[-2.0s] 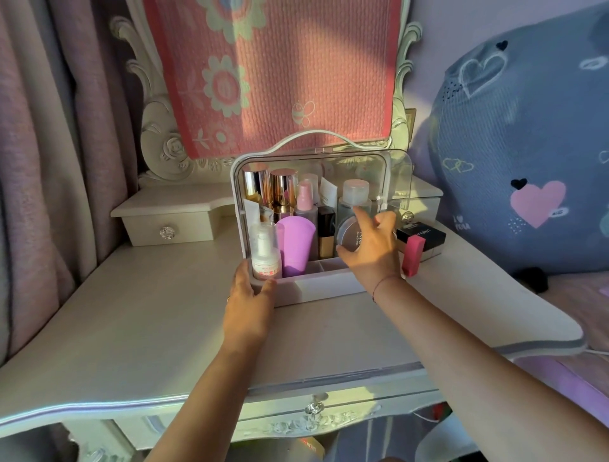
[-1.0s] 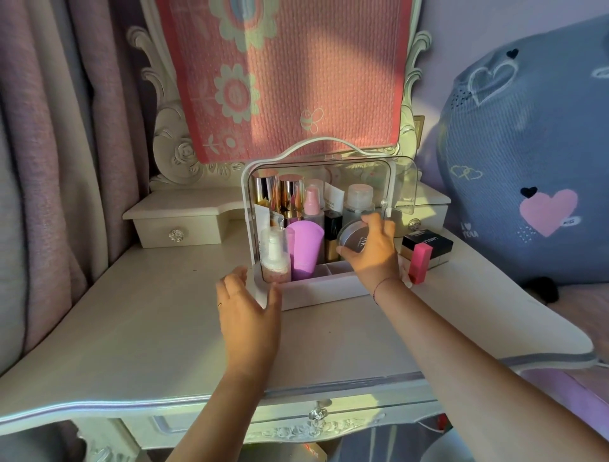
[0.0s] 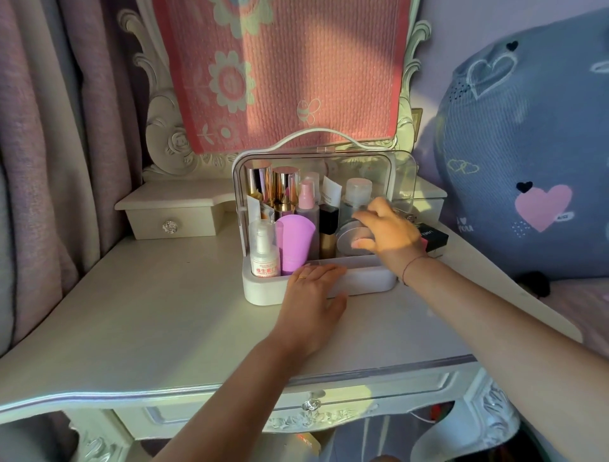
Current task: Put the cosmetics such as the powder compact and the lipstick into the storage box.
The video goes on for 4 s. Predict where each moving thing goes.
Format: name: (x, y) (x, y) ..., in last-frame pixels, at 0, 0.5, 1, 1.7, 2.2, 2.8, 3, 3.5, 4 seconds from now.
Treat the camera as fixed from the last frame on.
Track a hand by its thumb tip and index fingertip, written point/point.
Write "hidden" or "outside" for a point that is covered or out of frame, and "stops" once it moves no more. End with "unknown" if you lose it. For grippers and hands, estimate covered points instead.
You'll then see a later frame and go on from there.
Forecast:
square black powder box: (432, 238) (432, 238) (432, 238) (446, 243) (412, 237) (376, 248) (374, 251) (372, 254) (367, 254)
left hand: (343, 289)/(344, 261) (342, 291)/(343, 265) (342, 295)/(343, 266) (346, 302)/(347, 263) (397, 264)/(388, 235) (375, 259)/(348, 235) (377, 266)/(344, 235) (377, 265)/(344, 236) (364, 296)/(341, 253)
right hand: (354, 242)/(354, 214) (367, 237)/(368, 221) (424, 240)/(429, 236) (429, 245)/(447, 233) (365, 259)/(392, 232) (375, 256)/(389, 227) (377, 258)/(386, 234) (375, 254)/(383, 235) (415, 247)/(428, 227)

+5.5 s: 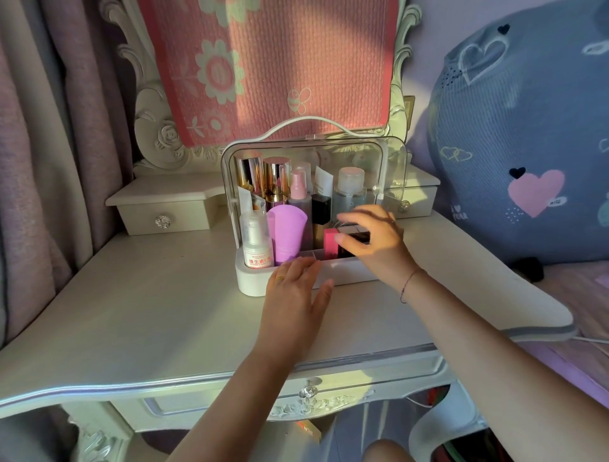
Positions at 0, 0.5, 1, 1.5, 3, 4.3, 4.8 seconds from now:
slim beige makeup stick: hidden (392, 253) (424, 249) (329, 194) (319, 220) hidden hidden
purple cosmetic tube: (286, 232) (286, 232) (286, 232) (286, 232) (286, 232) (301, 233) (302, 233)
left hand: (327, 280)/(319, 262) (329, 279)/(321, 260) (330, 279)/(323, 260) (329, 280)/(322, 261) (282, 265)/(288, 252) (275, 252)/(258, 242) (260, 240)/(230, 233)
right hand: (338, 234)/(337, 219) (390, 249)/(403, 260) (424, 255)/(432, 266) (323, 201)/(321, 194) (321, 202)/(322, 200) (320, 217)/(314, 218) (353, 206)/(343, 202)

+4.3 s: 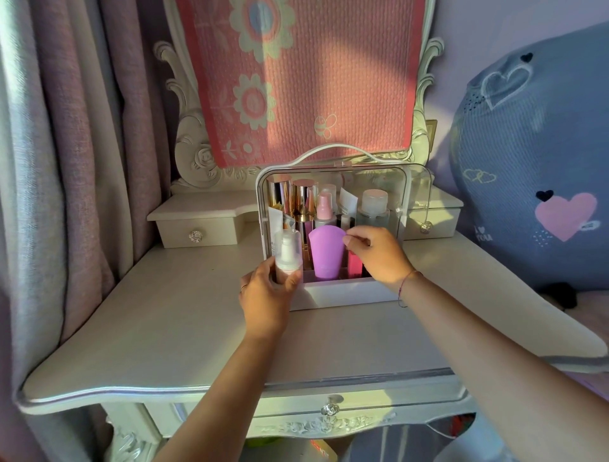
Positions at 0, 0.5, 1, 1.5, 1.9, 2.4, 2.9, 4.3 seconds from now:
white storage box with clear lid: (338, 236) (338, 236) (338, 236) (338, 236) (337, 236) (336, 237) (335, 237) (192, 237)
left hand: (302, 269)/(285, 259) (288, 257)/(260, 250) (271, 201)/(257, 193) (270, 207)/(261, 195) (259, 207)/(278, 206) (282, 264)/(282, 261) (293, 289)/(279, 270) (161, 306)/(130, 290)
right hand: (344, 237)/(338, 238) (377, 227)/(367, 223) (326, 195)/(326, 191) (329, 196)/(332, 190) (417, 184)/(421, 168) (421, 254)/(415, 241) (390, 277)/(392, 252) (272, 293)/(286, 264)

